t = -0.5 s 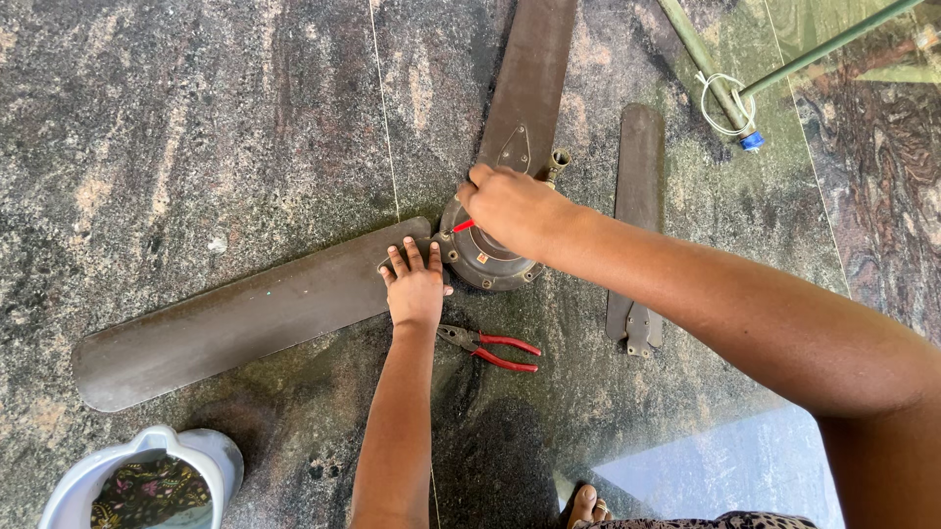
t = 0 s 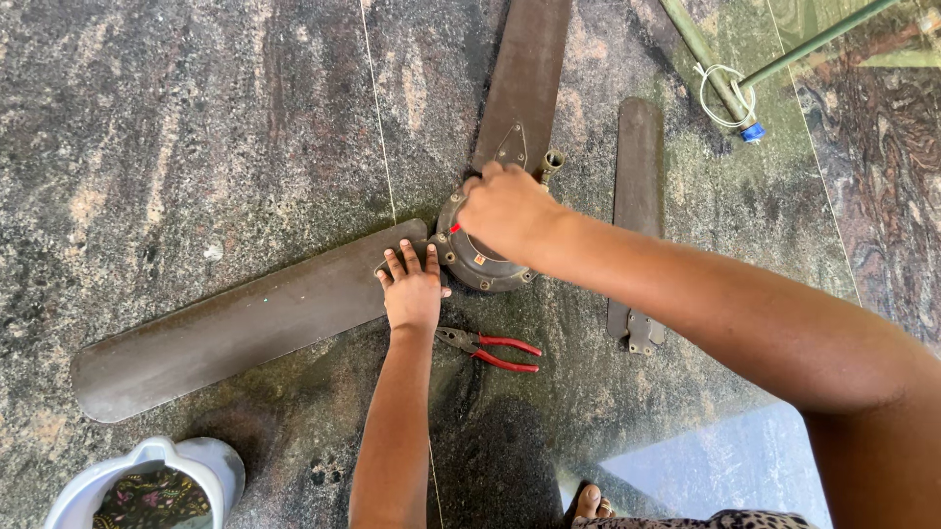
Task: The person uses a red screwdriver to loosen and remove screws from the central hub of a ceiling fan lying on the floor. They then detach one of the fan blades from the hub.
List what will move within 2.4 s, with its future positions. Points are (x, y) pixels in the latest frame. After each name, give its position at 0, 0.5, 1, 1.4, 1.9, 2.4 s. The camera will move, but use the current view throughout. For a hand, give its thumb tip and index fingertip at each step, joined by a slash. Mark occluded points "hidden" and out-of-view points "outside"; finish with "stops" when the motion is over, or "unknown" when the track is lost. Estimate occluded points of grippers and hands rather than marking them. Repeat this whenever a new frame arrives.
red screwdriver: (457, 226) (463, 228) (470, 230) (468, 212) (475, 202) (488, 212)
left hand: (450, 294)/(431, 246) (441, 297)/(422, 252) (429, 302)/(411, 253) (429, 300)/(410, 253) (422, 249)/(425, 245) (433, 278)/(405, 241)
right hand: (520, 235)/(495, 214) (450, 246)/(459, 226) (481, 240)/(470, 208) (493, 219)/(476, 198) (490, 215)/(489, 196) (498, 213)/(500, 192)

